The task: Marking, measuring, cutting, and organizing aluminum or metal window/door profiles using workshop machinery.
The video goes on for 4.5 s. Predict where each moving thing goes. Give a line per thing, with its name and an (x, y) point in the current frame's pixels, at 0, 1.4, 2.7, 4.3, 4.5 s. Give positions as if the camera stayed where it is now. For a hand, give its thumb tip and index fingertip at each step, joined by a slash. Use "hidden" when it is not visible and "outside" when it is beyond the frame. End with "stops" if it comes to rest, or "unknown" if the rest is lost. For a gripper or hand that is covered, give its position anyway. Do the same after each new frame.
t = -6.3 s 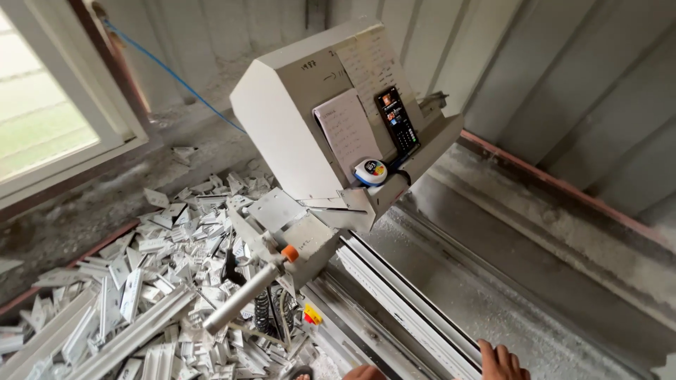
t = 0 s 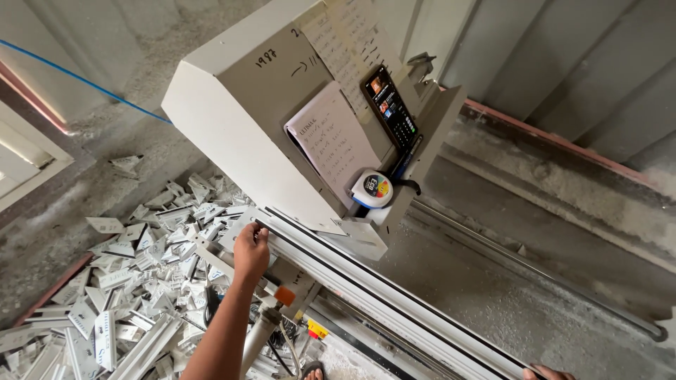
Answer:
long white window profile with black seals: (396, 306) (399, 308) (400, 306) (432, 320) (419, 310)

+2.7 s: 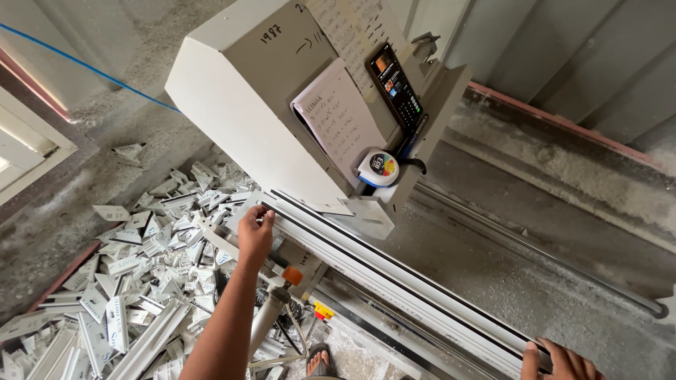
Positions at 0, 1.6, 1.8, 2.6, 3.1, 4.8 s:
long white window profile with black seals: (407, 287) (438, 300) (425, 292) (417, 285) (479, 326) (612, 327)
left hand: (272, 211)/(271, 210) (272, 208)/(270, 206) (273, 209)/(271, 210) (275, 208)/(271, 206) (286, 230)/(282, 233) outside

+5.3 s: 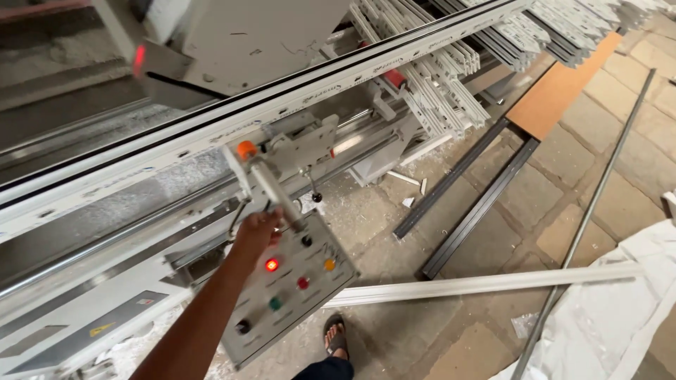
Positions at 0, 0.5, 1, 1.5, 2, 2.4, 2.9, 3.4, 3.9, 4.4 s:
grey sliding saw head with handle and control panel: (248, 53) (248, 37) (214, 100) (257, 64) (258, 46) (254, 17) (268, 3) (280, 6) (278, 39) (278, 47)
left hand: (279, 214)/(277, 219) (294, 203)/(283, 211) (272, 225)/(265, 248) (266, 223)/(248, 243) (276, 204)/(267, 226) (282, 193)/(273, 210) (283, 199)/(266, 202) (299, 204)/(285, 210) (323, 178)/(316, 186) (320, 169)/(317, 182)

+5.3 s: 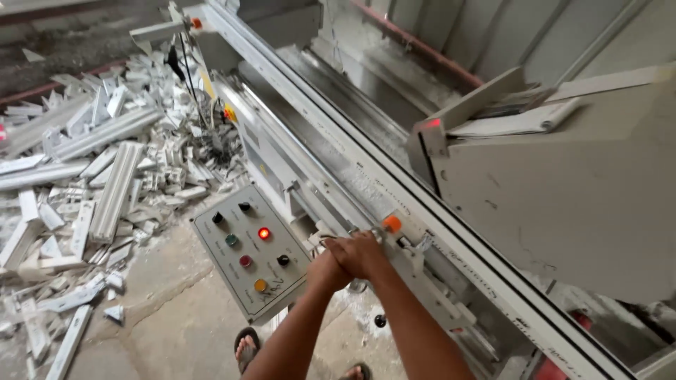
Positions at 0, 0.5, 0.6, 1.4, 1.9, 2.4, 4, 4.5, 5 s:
grey sliding saw head with handle and control panel: (549, 201) (538, 219) (539, 220) (557, 222) (567, 214) (546, 222) (529, 197) (545, 195) (545, 195)
left hand: (352, 265)/(348, 253) (361, 281)/(358, 273) (364, 280)/(361, 271) (367, 282)/(362, 275) (365, 291)/(356, 283) (366, 286)/(359, 284) unknown
right hand: (330, 240)/(338, 242) (335, 252)/(345, 256) (335, 248)/(345, 253) (337, 253)/(350, 262) (339, 259)/(344, 263) (341, 254)/(346, 258) (303, 276)/(310, 274) outside outside

